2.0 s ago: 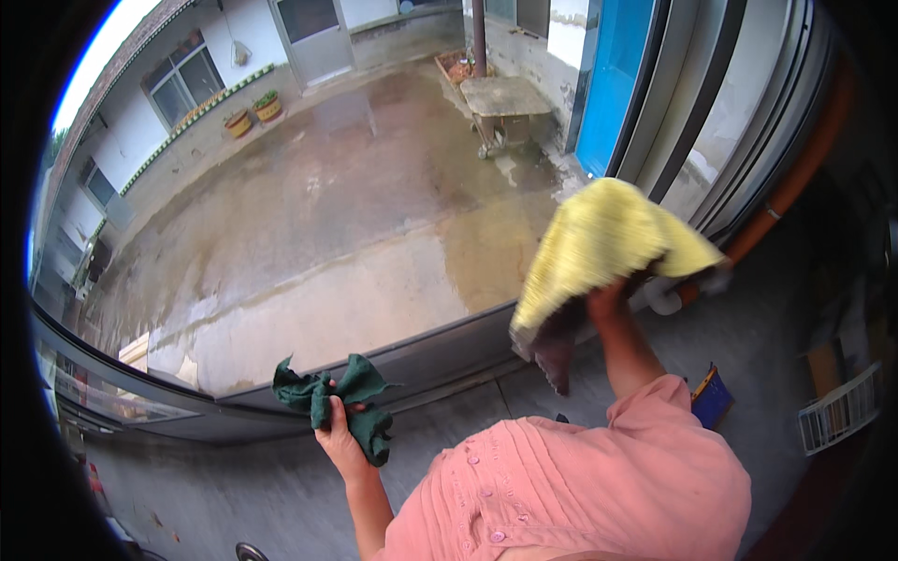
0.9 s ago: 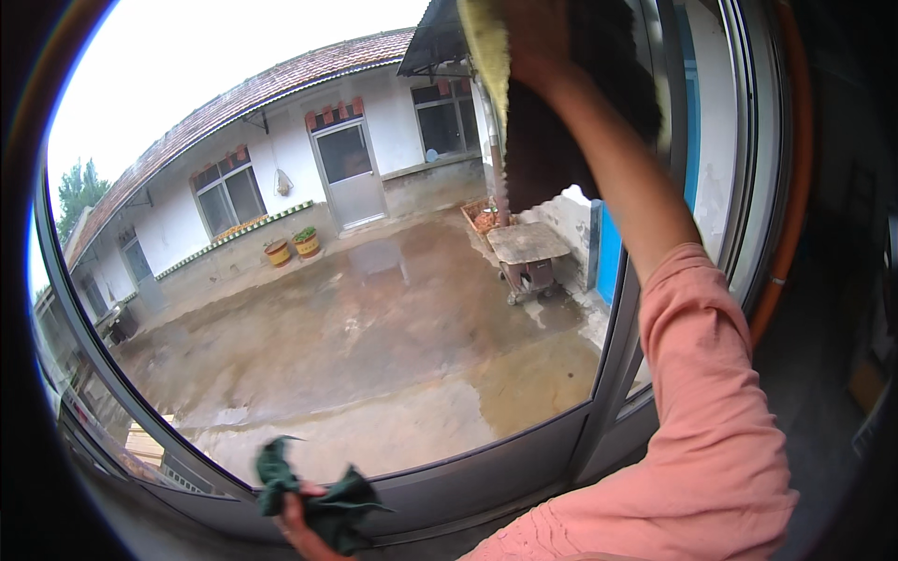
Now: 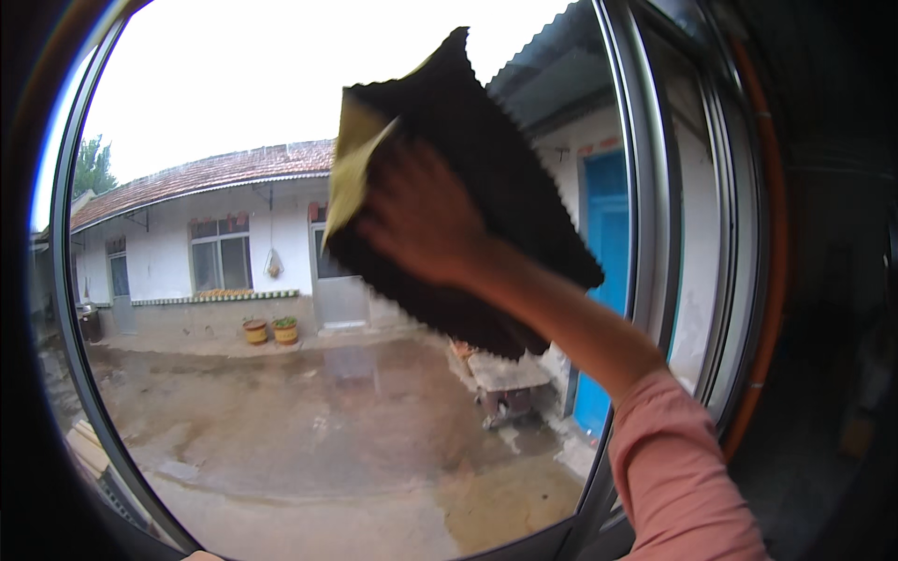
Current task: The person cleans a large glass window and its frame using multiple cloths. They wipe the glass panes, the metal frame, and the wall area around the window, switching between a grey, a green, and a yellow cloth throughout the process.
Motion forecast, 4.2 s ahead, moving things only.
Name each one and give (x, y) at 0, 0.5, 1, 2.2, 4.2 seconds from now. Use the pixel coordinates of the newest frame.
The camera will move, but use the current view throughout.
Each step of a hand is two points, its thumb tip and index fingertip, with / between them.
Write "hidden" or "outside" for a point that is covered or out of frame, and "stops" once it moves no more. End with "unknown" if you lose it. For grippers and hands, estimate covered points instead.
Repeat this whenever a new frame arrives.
yellow and grey cloth: (449, 196) (590, 155) (290, 168) (557, 274) (241, 166)
dark green cloth: hidden hidden (133, 523) outside outside
right hand: (375, 227)/(373, 193) (553, 50)/(557, 48) (251, 143)/(245, 100) (540, 180)/(555, 150) (136, 144)/(132, 122)

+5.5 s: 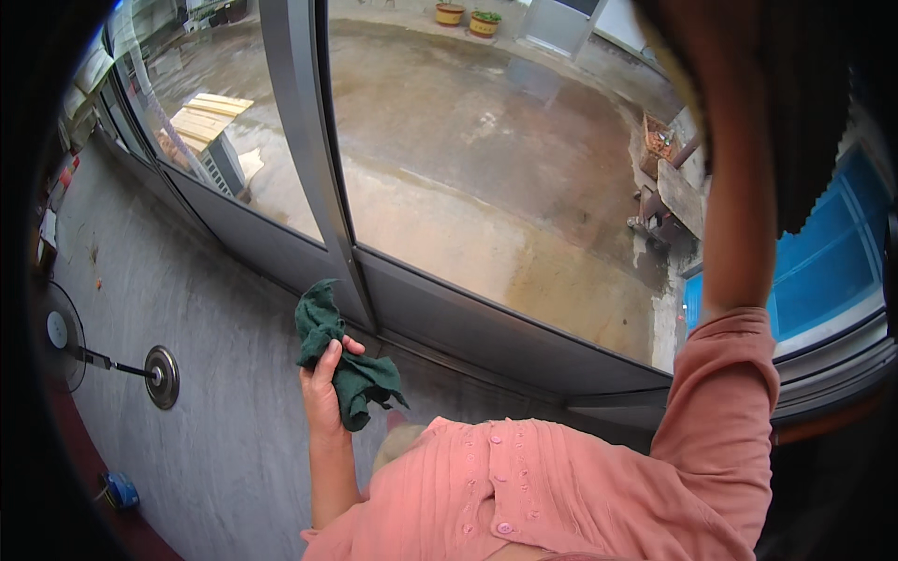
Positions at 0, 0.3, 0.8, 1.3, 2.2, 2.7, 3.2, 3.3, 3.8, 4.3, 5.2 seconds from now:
yellow and grey cloth: (779, 112) (425, 232) (554, 208) (588, 242) (649, 356) (628, 366) (556, 360) (522, 355) (338, 296) (371, 208) (541, 304)
dark green cloth: (344, 362) (305, 409) (324, 404) (395, 393) (425, 407) (441, 414) (375, 395) (350, 399) (225, 363) (238, 364) (234, 378)
left hand: (334, 342)/(339, 334) (289, 395)/(295, 389) (304, 386)/(308, 381) (385, 367)/(391, 362) unknown
right hand: outside (362, 244)/(348, 227) (584, 215)/(579, 179) (528, 253)/(522, 204) (675, 354)/(684, 354) (646, 355)/(651, 357) (574, 347)/(579, 348) (546, 339)/(540, 337) (356, 270)/(345, 269) (385, 196)/(375, 186) (520, 298)/(518, 298)

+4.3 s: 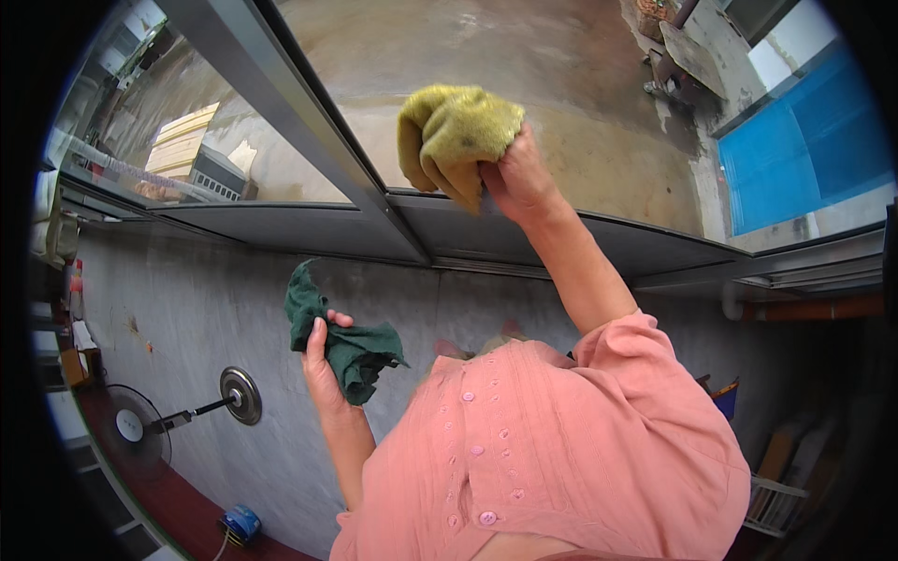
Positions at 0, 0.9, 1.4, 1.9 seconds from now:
yellow and grey cloth: (456, 137) (639, 208) hidden (430, 90)
dark green cloth: (344, 341) (341, 354) (367, 301) (321, 367)
left hand: (317, 320)/(327, 314) (316, 335)/(324, 329) (347, 278)/(353, 271) (295, 356)/(298, 349)
right hand: (470, 122)/(455, 112) (617, 203)/(614, 202) unknown

